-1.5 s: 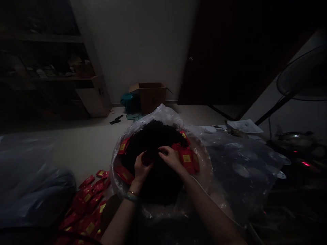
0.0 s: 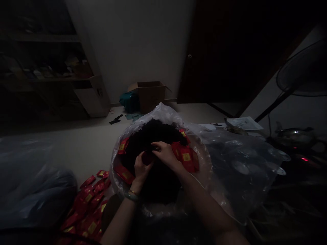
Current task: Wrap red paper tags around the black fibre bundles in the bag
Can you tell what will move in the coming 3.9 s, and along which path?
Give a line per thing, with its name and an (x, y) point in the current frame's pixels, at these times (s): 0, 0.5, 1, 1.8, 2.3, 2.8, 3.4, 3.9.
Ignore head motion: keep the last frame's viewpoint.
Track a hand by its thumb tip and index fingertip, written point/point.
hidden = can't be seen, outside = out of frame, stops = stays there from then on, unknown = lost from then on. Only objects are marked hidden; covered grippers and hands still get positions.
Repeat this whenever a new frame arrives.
small red paper packet: (147, 158) (148, 158) (153, 159) (151, 160) (156, 164) (154, 160) stops
left hand: (152, 159)/(145, 152) (153, 160)/(146, 152) (157, 163)/(150, 152) (158, 164)/(149, 151) (159, 164)/(157, 159) (160, 166)/(154, 153) stops
right hand: (154, 151)/(150, 145) (152, 156)/(151, 144) (158, 151)/(155, 148) (152, 157)/(150, 154) (156, 155)/(156, 154) (158, 156)/(156, 154) (155, 163)/(153, 157) (154, 161)/(155, 160)

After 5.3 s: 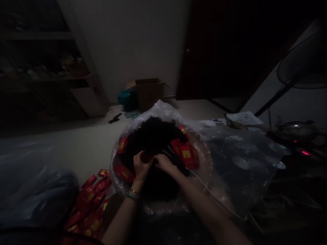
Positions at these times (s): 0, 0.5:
right hand: (157, 164)/(153, 161) (154, 151)/(150, 146)

